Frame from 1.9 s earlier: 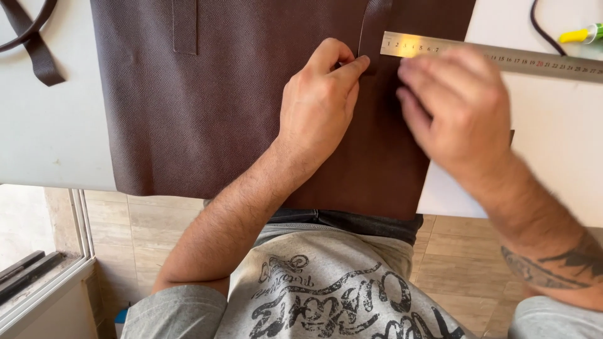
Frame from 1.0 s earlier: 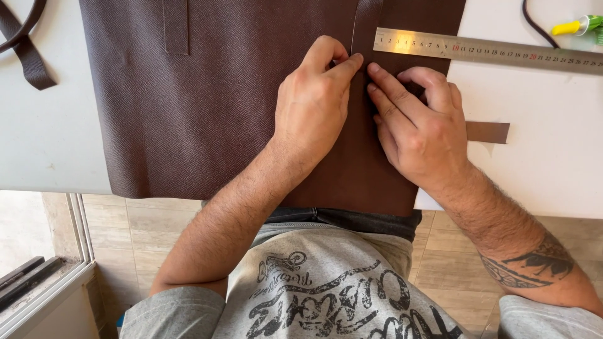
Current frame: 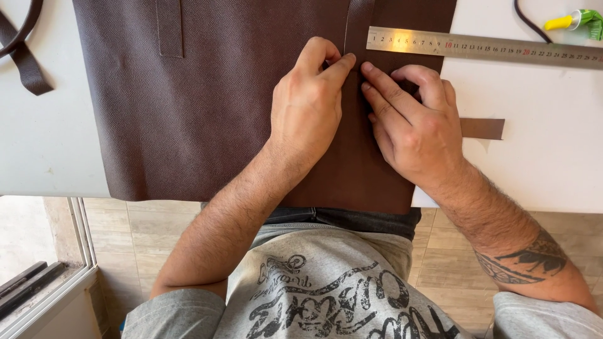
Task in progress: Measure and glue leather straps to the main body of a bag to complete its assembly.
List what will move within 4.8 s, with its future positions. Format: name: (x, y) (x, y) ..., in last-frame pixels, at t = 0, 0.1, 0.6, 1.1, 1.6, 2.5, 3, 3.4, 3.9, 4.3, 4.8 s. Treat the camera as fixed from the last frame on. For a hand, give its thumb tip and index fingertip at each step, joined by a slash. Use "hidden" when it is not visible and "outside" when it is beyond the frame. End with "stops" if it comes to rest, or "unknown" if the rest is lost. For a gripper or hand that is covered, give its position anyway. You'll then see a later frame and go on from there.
brown leather handle strap: (357, 26) (357, 26) (357, 26) (357, 26) (357, 26) (357, 26) outside outside outside outside outside
left hand: (340, 73)/(350, 56) (339, 73)/(351, 56) (338, 73)/(350, 57) (307, 67)/(315, 57) (238, 205)/(215, 181) (156, 166)/(137, 143) (358, 53)/(357, 3) (355, 60)/(362, 6) (355, 62)/(359, 8) stops
right hand: (375, 102)/(366, 82) (375, 102)/(367, 82) (375, 103)/(364, 83) (381, 105)/(374, 91) (373, 147)/(377, 131) (362, 182)/(375, 141) outside outside outside outside outside

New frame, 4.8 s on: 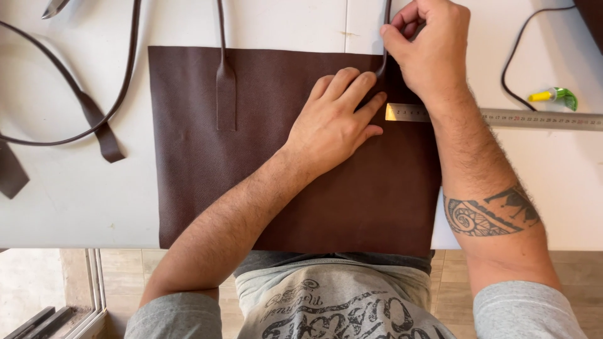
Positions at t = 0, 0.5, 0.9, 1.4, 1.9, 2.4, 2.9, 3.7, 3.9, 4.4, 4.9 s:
right hand: (388, 26)/(394, 34) (381, 27)/(391, 34) (397, 83)/(395, 73) (393, 92)/(389, 80) (394, 92)/(390, 81) (392, 112)/(397, 84) (391, 130)/(391, 124) (399, 136)/(395, 117) (510, 108)/(491, 98) (469, 118)/(472, 103) (469, 114)/(463, 104)

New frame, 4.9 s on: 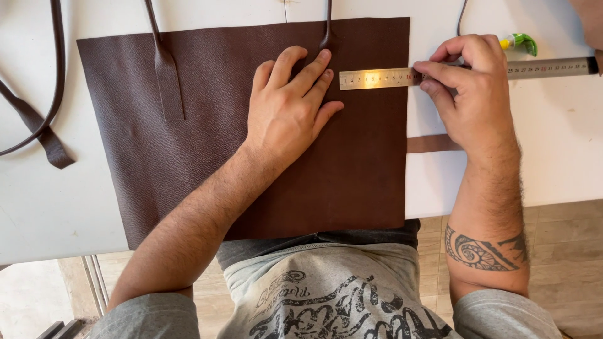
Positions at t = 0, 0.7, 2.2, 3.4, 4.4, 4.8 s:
left hand: (341, 101)/(326, 72) (339, 103)/(325, 72) (325, 99)/(320, 76) (211, 205)/(174, 151) (292, 267)/(290, 200) (292, 264)/(306, 199)
right hand: (424, 74)/(415, 63) (416, 73)/(414, 63) (348, 95)/(337, 86) (335, 171)/(343, 109) (303, 196)/(316, 141) (297, 189)/(312, 123)

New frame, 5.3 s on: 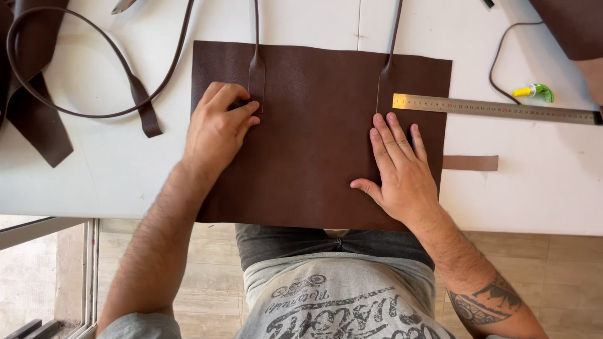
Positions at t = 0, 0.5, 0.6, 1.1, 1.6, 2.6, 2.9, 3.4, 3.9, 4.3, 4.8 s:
left hand: (259, 116)/(257, 106) (255, 105)/(250, 112) (255, 104)/(250, 112) (255, 107)/(252, 112) (264, 134)/(254, 107) (290, 150)/(281, 117) (297, 152)/(269, 89) (296, 146)/(268, 86) (197, 182)/(204, 212) (246, 258)/(260, 263) (281, 297)/(290, 307)
right hand: (348, 184)/(370, 129) (347, 182)/(370, 128) (347, 182)/(370, 128) (347, 180)/(369, 128) (348, 178)/(370, 126) (354, 164)/(378, 120) (343, 150)/(374, 89) (345, 161)/(378, 98) (391, 201)/(414, 159) (547, 131)/(549, 112) (547, 139)/(547, 121)

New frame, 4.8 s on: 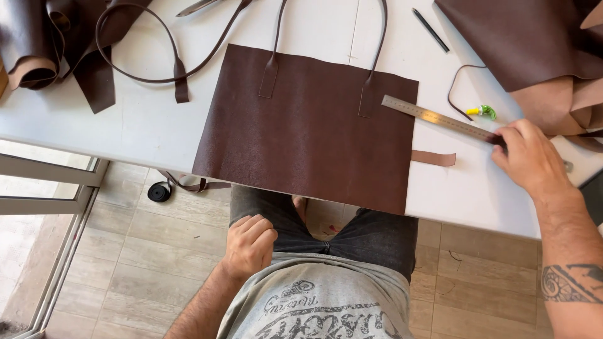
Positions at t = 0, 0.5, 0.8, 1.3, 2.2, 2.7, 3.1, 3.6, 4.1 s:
steel ruler: (466, 130) (432, 119) (381, 107) (367, 110) (365, 112) (366, 112) (364, 112) (458, 82) (472, 136)
left hand: (261, 229)/(268, 242) (241, 136)/(248, 131) (265, 97)/(267, 86) (269, 94)/(272, 88) (269, 91)/(273, 89) (270, 91)/(275, 90) (268, 90)/(274, 87) (261, 87)/(265, 80) (289, 134)/(297, 134)
right hand: (498, 150)/(498, 137) (458, 132)/(456, 121) (404, 111)/(400, 99) (390, 111)/(389, 104) (391, 114)/(391, 107) (392, 113)/(392, 106) (390, 115)/(391, 106) (472, 102)/(475, 91) (482, 162)/(491, 149)

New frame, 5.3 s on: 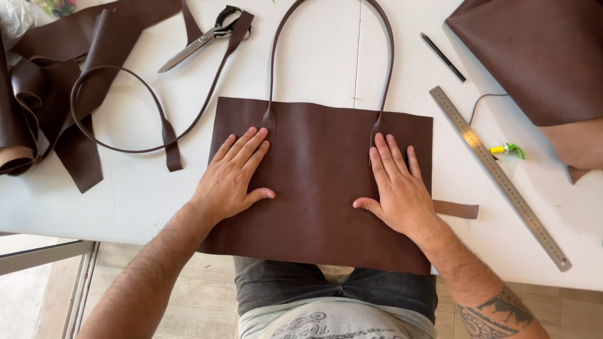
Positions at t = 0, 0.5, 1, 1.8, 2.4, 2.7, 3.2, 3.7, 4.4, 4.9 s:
brown leather bag panel: (318, 184) (318, 184) (318, 184) (318, 184) (318, 181) (316, 182) (317, 186) (316, 186) (318, 191) (325, 140)
short tan leather strip: (456, 209) (456, 209) (456, 209) (542, 157) (552, 165) stops
brown leather handle strap: (379, 119) (379, 119) (379, 119) (379, 119) (376, 121) (373, 122) (401, 124) (383, 124) (378, 127) (384, 78)
left hand: (278, 199)/(268, 145) (282, 182)/(270, 131) (239, 162)/(220, 139) (199, 205)/(191, 194) (232, 127)/(215, 111) (223, 115)/(222, 112) (198, 118)/(199, 117) (212, 130)/(209, 120) (273, 282)/(274, 225) (278, 219)/(279, 169)
right hand: (351, 206)/(370, 150) (346, 195)/(372, 139) (379, 186)/(413, 140) (543, 179)/(571, 169) (411, 131)/(434, 112) (410, 137)/(419, 123) (446, 134)/(454, 120) (433, 130)/(439, 113) (370, 286)/(384, 231) (376, 222)/(389, 174)

